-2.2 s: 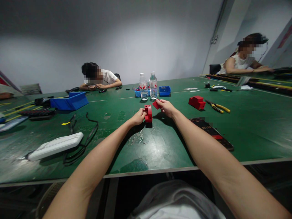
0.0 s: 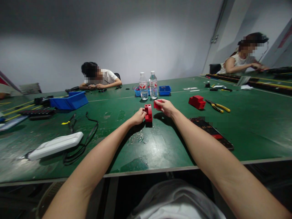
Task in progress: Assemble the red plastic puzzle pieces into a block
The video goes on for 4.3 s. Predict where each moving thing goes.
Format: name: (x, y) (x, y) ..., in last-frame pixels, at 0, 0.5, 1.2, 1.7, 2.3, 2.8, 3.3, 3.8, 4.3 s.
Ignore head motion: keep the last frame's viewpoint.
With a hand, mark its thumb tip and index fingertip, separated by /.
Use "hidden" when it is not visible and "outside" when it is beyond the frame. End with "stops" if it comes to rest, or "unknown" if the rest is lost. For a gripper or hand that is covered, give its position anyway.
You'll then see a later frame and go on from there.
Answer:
partly assembled red puzzle block: (148, 113) (148, 113) (147, 112) (145, 110) (145, 111) (143, 109) (143, 111) stops
small red plastic puzzle piece: (158, 105) (160, 104) (157, 103) (151, 102) (151, 105) (150, 104) (149, 107) hidden hidden
left hand: (146, 112)/(147, 111) (146, 112)/(147, 111) (147, 109)/(145, 110) (143, 108)/(141, 108) (144, 106)/(145, 106) (142, 104)/(143, 105) (145, 104)/(146, 108) (146, 104)/(146, 110) (146, 105)/(144, 109)
right hand: (154, 104)/(156, 102) (159, 97)/(159, 101) (156, 107)/(156, 101) (148, 102)/(149, 101) (148, 104)/(149, 105) (147, 103)/(150, 103) (146, 107)/(147, 108) stops

